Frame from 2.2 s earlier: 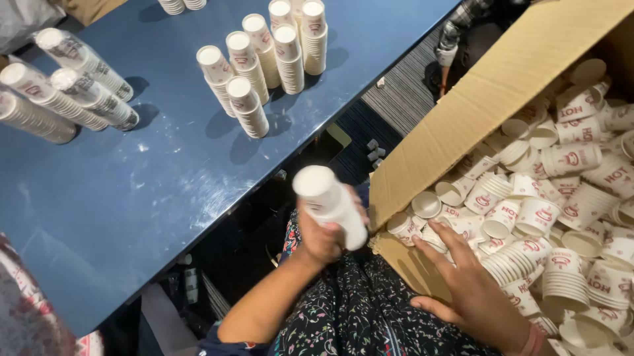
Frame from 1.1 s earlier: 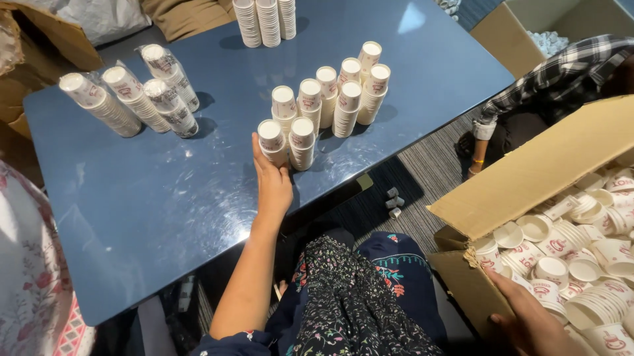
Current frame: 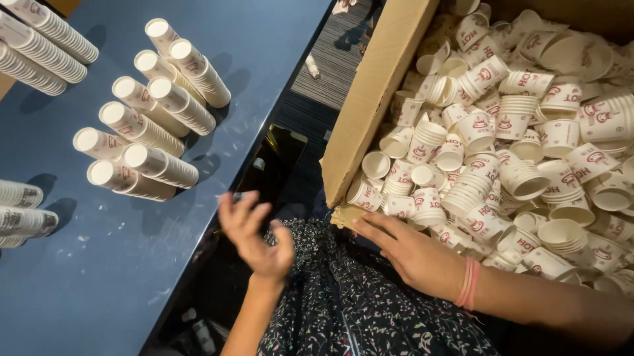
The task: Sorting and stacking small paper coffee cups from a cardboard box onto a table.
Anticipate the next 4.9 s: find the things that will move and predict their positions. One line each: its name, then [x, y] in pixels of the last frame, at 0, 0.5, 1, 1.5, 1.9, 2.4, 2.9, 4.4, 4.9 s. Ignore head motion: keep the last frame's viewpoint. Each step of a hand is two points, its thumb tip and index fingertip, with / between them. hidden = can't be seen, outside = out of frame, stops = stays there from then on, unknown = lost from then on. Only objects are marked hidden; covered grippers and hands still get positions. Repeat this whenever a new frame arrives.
stack of small paper cups: hidden [414, 133] [431, 127] [442, 167] [433, 179] [427, 195] [415, 225] [391, 218] [386, 209]
small paper cup: hidden hidden hidden hidden [486, 169] [468, 194] hidden hidden hidden
left hand: [272, 222]/[266, 204] [385, 165]/[386, 154] [416, 144]/[398, 135] [427, 182]/[413, 164] [422, 196]/[406, 182] [410, 210]/[394, 198] [407, 243]/[405, 214] [389, 226]/[388, 212] [375, 212]/[382, 209]
right hand: [383, 254]/[355, 222] [403, 259]/[382, 222] [445, 188]/[461, 139] [511, 152]/[557, 97] [470, 198]/[471, 172] [463, 217]/[464, 191] [419, 244]/[417, 214] [461, 195]/[466, 173] [464, 196]/[456, 190]

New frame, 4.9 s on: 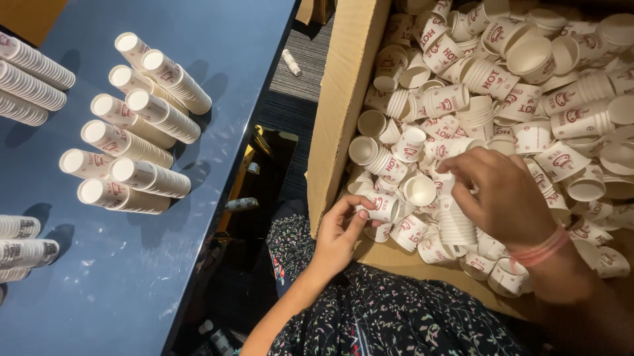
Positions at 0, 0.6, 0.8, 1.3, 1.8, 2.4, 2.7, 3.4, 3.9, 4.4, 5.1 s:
stack of small paper cups: [376, 207] [376, 192] [380, 193] [393, 204] [400, 213] [388, 204] [386, 204] [384, 201] [390, 201] [411, 223] [427, 223]
small paper cup with red logo: hidden [439, 184] [460, 198] [413, 204] [411, 214] hidden hidden hidden hidden hidden hidden
small paper cup with red logo: hidden hidden hidden hidden hidden hidden hidden [492, 175] [440, 233] [433, 226] hidden
left hand: [366, 212]/[373, 207] [368, 214]/[365, 209] [370, 212]/[365, 208] [390, 225]/[378, 218] [393, 236]/[375, 194] [376, 217]/[380, 213] [374, 213]/[378, 212] [373, 216]/[384, 211] [381, 221]/[355, 188] [400, 244]/[383, 210] [411, 244]/[399, 208]
right hand: [453, 188]/[444, 182] [440, 198]/[440, 164] [468, 205]/[449, 186] [419, 221]/[415, 195] [416, 225]/[412, 193] [492, 164]/[503, 144] [425, 204]/[425, 182] [501, 180]/[526, 178] [463, 216]/[461, 214] [444, 243]/[447, 206] [420, 246]/[421, 207]

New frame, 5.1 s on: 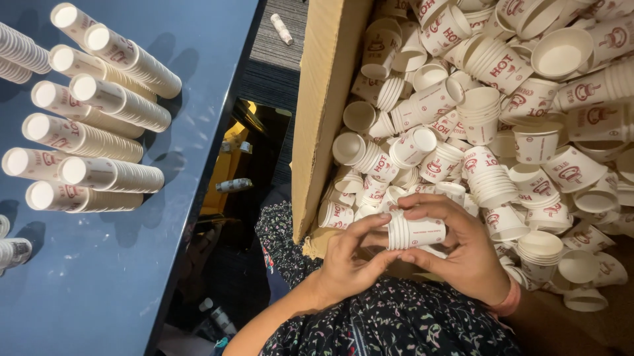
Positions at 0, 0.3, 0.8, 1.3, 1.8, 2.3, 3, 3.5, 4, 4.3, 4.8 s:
stack of small paper cups: [414, 231] [416, 229] [413, 228] [411, 229] [361, 189] [366, 193] [386, 217] [383, 223] [363, 198] [356, 201] [339, 208]
paper cup printed HOT: hidden hidden hidden hidden hidden [425, 210] [413, 220] [416, 215] hidden hidden hidden
left hand: [397, 252]/[384, 215] [394, 251]/[382, 208] [391, 249]/[383, 216] [396, 252]/[388, 216] [356, 211]/[331, 186] [362, 218]/[366, 210] [387, 239]/[363, 215] [382, 246]/[358, 216] [364, 217]/[356, 208] [358, 216]/[356, 211] [341, 226]/[342, 218]
right hand: [406, 255]/[409, 213] [406, 252]/[409, 211] [412, 246]/[420, 211] [400, 250]/[398, 210] [403, 221]/[397, 197] [421, 226]/[417, 186] [398, 244]/[398, 201] [404, 233]/[408, 192] [439, 180]/[437, 153] [454, 172]/[457, 134] [364, 171]/[369, 159]

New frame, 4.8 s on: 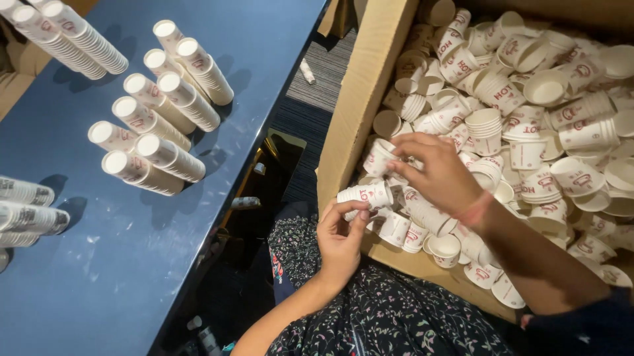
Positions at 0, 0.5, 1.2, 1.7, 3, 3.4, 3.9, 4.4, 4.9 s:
stack of small paper cups: [365, 197] [357, 199] [384, 221] [364, 205] [355, 207] [355, 200] [358, 203] [349, 201] [365, 213]
small paper cup with red print: [380, 158] [407, 189] [401, 218] [423, 184] hidden hidden hidden hidden hidden
small paper cup: hidden hidden hidden hidden [377, 127] [400, 193] hidden hidden hidden
paper cup printed HOT: hidden hidden hidden hidden hidden hidden [379, 142] [400, 184] [405, 218]
left hand: [366, 213]/[366, 207] [361, 217]/[361, 204] [380, 241]/[365, 212] [367, 223]/[337, 195] [352, 211]/[356, 208] [356, 213]/[356, 204] [364, 214]/[353, 205] [355, 216]/[345, 208] [377, 231]/[367, 226]
right hand: [388, 166]/[392, 157] [422, 180]/[404, 178] [390, 242]/[387, 200] [416, 204]/[421, 175] [371, 130]/[382, 126] [392, 215]/[375, 172] [384, 151]/[374, 133] [418, 189]/[404, 175] [399, 235]/[386, 202]

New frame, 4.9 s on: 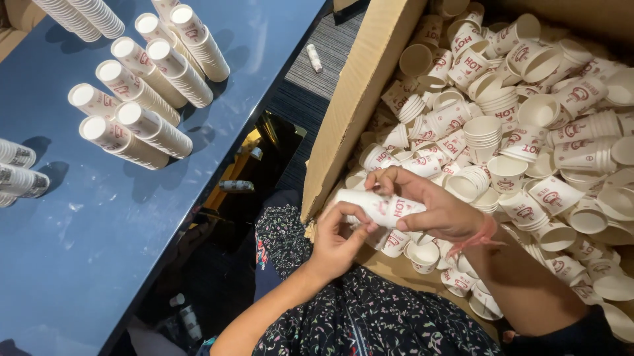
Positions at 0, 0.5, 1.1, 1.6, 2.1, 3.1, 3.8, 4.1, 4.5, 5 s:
stack of small paper cups: [365, 206] [365, 207] [356, 199] [366, 209] [370, 214] [367, 219] [374, 202] [376, 196] [364, 192] [368, 202]
short stack of nested paper cups: hidden [437, 122] [411, 190] [389, 211] [396, 215] hidden hidden hidden hidden hidden
small white paper cup: hidden hidden hidden hidden hidden hidden hidden hidden [439, 137] [402, 202]
left hand: [374, 226]/[364, 219] [371, 223]/[350, 198] [362, 215]/[351, 199] [373, 229]/[357, 212] [373, 233]/[359, 219] [371, 239]/[347, 219] [378, 216]/[360, 202] [379, 206]/[363, 190] [369, 205]/[350, 192] [376, 226]/[356, 208]
right hand: [396, 228]/[387, 196] [431, 134]/[432, 111] [407, 220]/[398, 171] [388, 234]/[373, 189] [379, 239]/[369, 194] [377, 244]/[362, 202] [432, 130]/[434, 130] [439, 114]/[436, 103] [455, 134]/[444, 118] [389, 228]/[392, 188]

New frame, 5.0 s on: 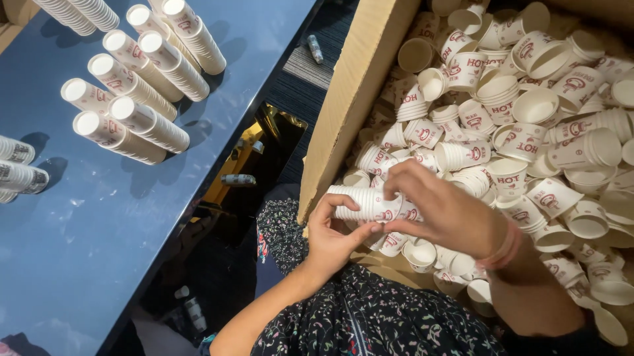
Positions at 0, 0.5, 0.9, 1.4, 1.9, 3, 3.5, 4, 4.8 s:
stack of small paper cups: [365, 204] [367, 213] [377, 216] [375, 213] [375, 208] [354, 222] [350, 232] [366, 239] [357, 224]
few nested paper cups: hidden hidden hidden hidden hidden [411, 220] [402, 237] hidden hidden
left hand: [375, 227]/[354, 209] [380, 241]/[370, 214] [380, 232]/[359, 211] [377, 228]/[359, 209] [376, 220]/[360, 200] [356, 241]/[331, 231] [358, 246]/[324, 244] [367, 255]/[334, 237] [356, 233]/[330, 224]
right hand: [385, 232]/[387, 191] [377, 239]/[351, 216] [498, 131]/[520, 99] [500, 129]/[541, 125] [458, 89]/[485, 64] [405, 252]/[400, 237] [382, 263]/[390, 231] [385, 305]/[370, 234] [422, 217]/[424, 195]

